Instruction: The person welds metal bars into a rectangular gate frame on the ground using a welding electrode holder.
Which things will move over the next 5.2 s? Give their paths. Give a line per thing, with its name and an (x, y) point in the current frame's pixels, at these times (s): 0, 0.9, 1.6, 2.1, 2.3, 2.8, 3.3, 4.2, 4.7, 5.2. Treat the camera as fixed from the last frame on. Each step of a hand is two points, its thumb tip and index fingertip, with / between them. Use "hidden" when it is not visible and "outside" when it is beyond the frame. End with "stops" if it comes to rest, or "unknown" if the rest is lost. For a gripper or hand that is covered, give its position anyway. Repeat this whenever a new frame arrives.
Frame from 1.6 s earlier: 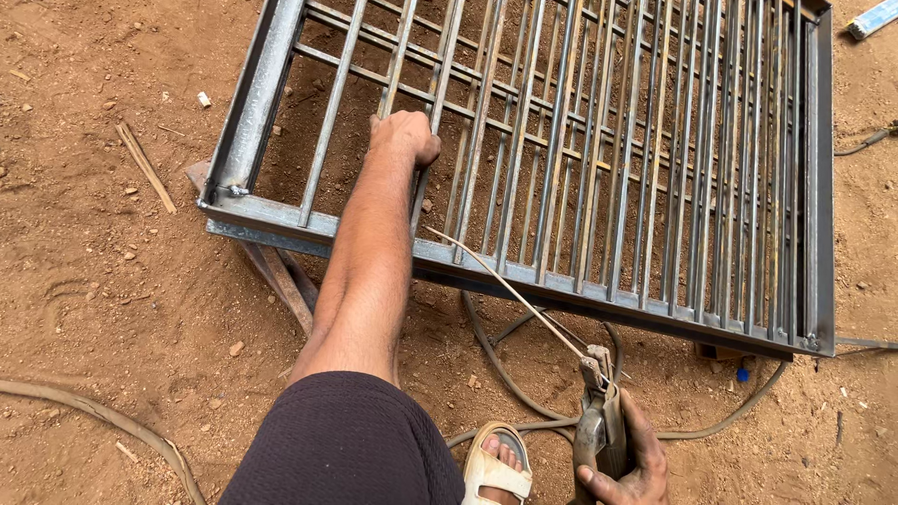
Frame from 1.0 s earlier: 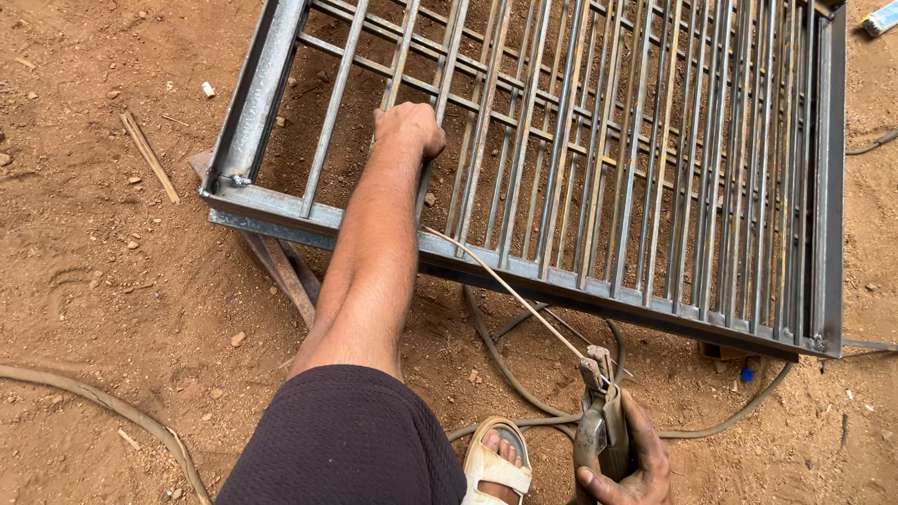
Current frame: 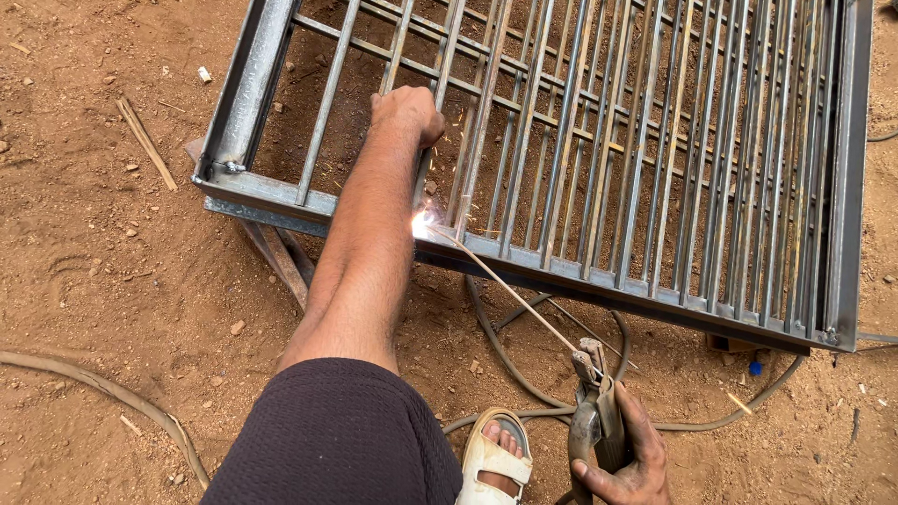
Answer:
welding electrode holder with rod: (596, 412) (593, 413) (566, 391) (551, 388) (551, 391) (553, 394) (544, 395) (542, 391) stops
left hand: (440, 126)/(422, 124) (434, 125)/(423, 123) (373, 96)/(367, 87) (388, 116)/(357, 118) (389, 113)/(358, 122) (390, 111)/(369, 109) (386, 108)/(367, 110) (390, 107)/(375, 97) stops
right hand: (584, 463)/(617, 385) (583, 464)/(613, 387) (549, 439)/(589, 365) (535, 436)/(577, 363) (534, 440)/(579, 367) (537, 443)/(578, 368) (530, 445)/(569, 367) (526, 443)/(567, 366) stops

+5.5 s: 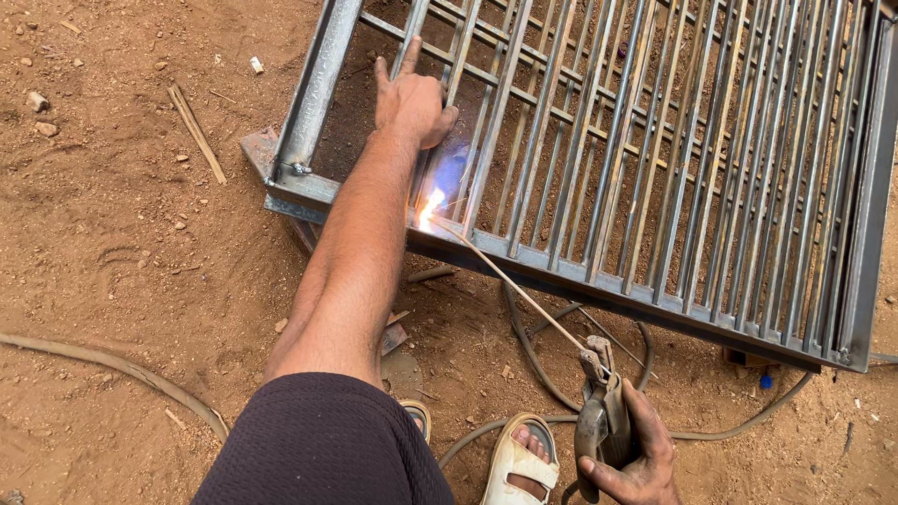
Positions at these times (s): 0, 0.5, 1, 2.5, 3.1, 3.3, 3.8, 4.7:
welding electrode holder with rod: (602, 408) (599, 409) (610, 408) (605, 402) (597, 397) (599, 398) (600, 396) (581, 377)
left hand: (455, 112)/(439, 98) (454, 112)/(441, 95) (456, 87)/(444, 58) (398, 97)/(386, 91) (399, 99)/(384, 92) (398, 98)/(384, 87) (398, 96)/(387, 86) (402, 87)/(404, 72)
right hand: (591, 460)/(625, 385) (587, 460)/(622, 385) (594, 454)/(637, 382) (627, 384)/(600, 382) (614, 377)/(588, 372) (612, 377)/(587, 369) (612, 381)/(594, 365) (561, 426)/(599, 354)

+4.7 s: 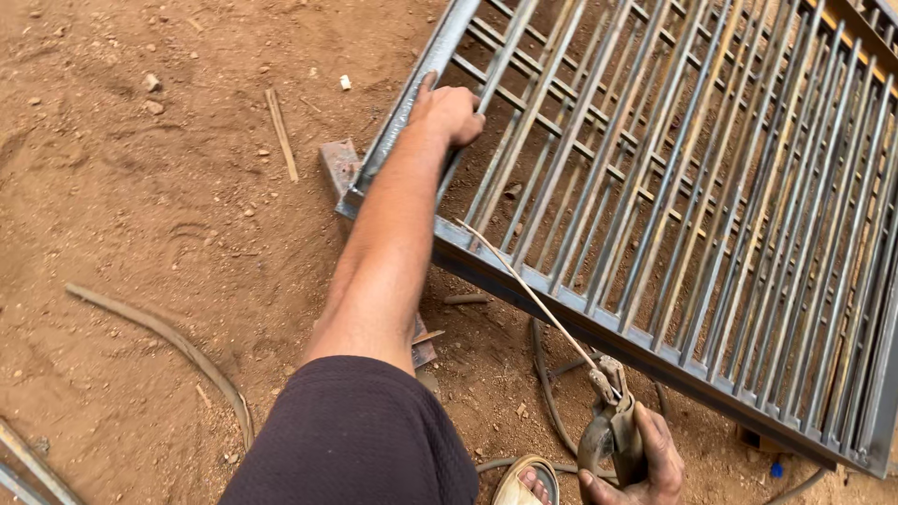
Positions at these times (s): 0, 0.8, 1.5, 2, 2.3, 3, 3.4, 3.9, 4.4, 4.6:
welding electrode holder with rod: (613, 424) (604, 423) (593, 419) (590, 420) (587, 420) (582, 421) (656, 450) (701, 491) outside outside
left hand: (475, 121)/(479, 108) (475, 123)/(480, 107) (475, 119)/(480, 108) (475, 117)/(479, 109) (474, 117)/(478, 109) (475, 119)/(476, 109) (474, 122)/(464, 108) (465, 116)/(434, 106) (536, 143)/(508, 100) (570, 185)/(538, 119)
right hand: (587, 469)/(634, 403) (579, 466)/(626, 403) (564, 468)/(613, 402) (562, 469)/(610, 400) (560, 469)/(608, 399) (559, 472)/(602, 402) (617, 480)/(695, 437) outside/(739, 489) outside/(742, 504) outside

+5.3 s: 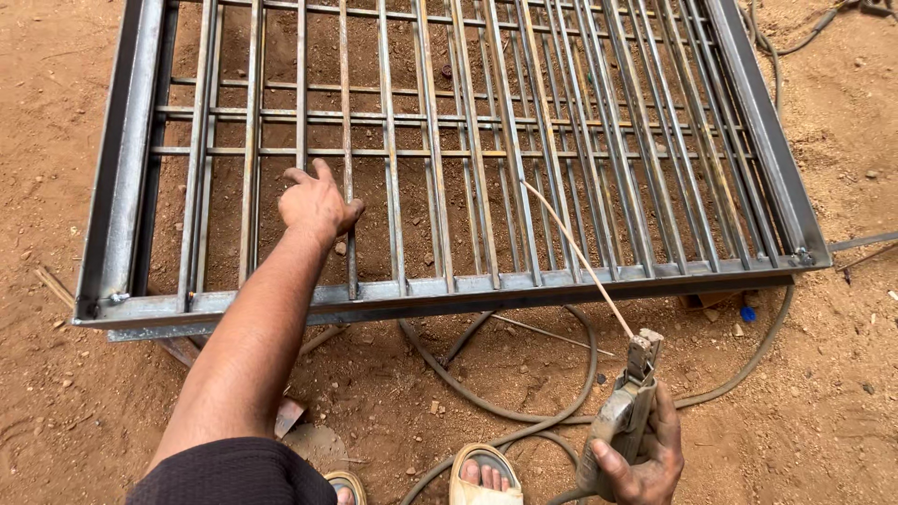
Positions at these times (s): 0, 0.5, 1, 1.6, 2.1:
welding electrode holder with rod: (626, 408) (619, 402) (615, 400) (615, 395) (616, 393)
left hand: (361, 205)/(311, 157) (369, 213)/(317, 158) (369, 210)/(325, 162) (451, 195)/(414, 165) (438, 198)/(417, 229)
right hand: (600, 441)/(657, 382) (593, 436)/(651, 383) (586, 438)/(648, 382) (587, 429)/(648, 378) (591, 425)/(649, 376)

